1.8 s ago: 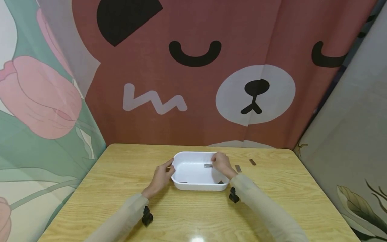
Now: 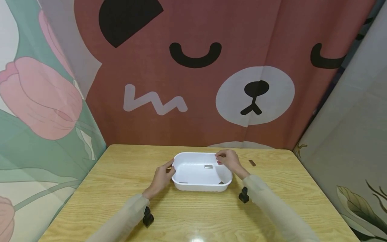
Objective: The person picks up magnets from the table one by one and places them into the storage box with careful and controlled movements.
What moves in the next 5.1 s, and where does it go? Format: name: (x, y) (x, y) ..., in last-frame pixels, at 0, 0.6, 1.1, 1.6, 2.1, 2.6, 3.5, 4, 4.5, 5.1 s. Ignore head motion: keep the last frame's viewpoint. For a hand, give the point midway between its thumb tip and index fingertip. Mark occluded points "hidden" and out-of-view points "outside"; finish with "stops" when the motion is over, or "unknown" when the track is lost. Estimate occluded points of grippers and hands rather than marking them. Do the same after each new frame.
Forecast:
right hand: (218, 157) (222, 157) (226, 156) (228, 156) (232, 157) (241, 163) (238, 169) (238, 171) (240, 173) (241, 175)

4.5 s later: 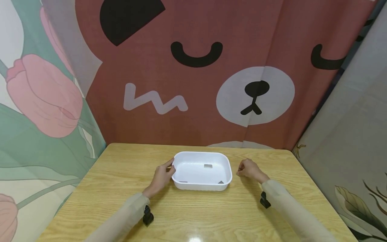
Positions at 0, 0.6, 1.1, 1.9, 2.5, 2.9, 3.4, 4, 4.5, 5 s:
small flat silver magnet: (239, 169) (240, 169) (240, 173) (242, 169) (238, 160) (232, 157) (224, 157) (212, 159) (202, 163) (194, 164)
right hand: (240, 173) (241, 174) (241, 170) (245, 169) (240, 160) (233, 159) (226, 157) (215, 159) (205, 163) (197, 164)

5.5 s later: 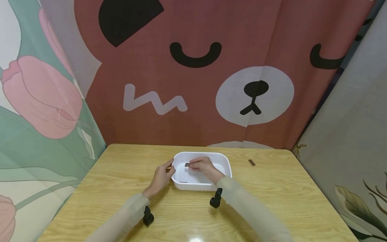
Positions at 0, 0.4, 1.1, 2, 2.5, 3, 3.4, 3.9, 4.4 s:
right hand: (191, 165) (189, 164) (187, 164) (188, 164) (189, 162) (190, 165) (193, 165) (198, 166) (203, 166)

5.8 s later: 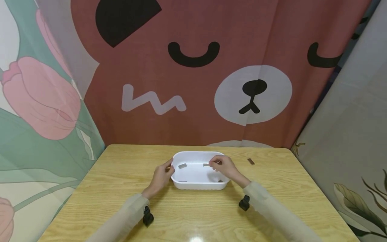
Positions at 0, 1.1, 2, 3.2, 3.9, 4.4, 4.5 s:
right hand: (211, 164) (221, 161) (232, 159) (244, 159) (251, 159) (254, 161) (254, 163)

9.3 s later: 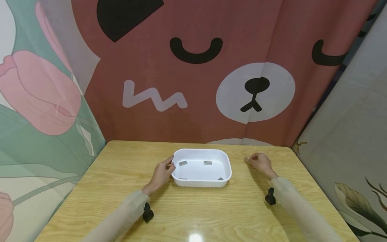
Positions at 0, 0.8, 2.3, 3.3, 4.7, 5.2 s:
small flat silver magnet: (247, 160) (244, 157) (230, 154) (218, 155) (203, 166) (199, 170)
right hand: (251, 161) (248, 158) (233, 154) (221, 156) (207, 166) (203, 170)

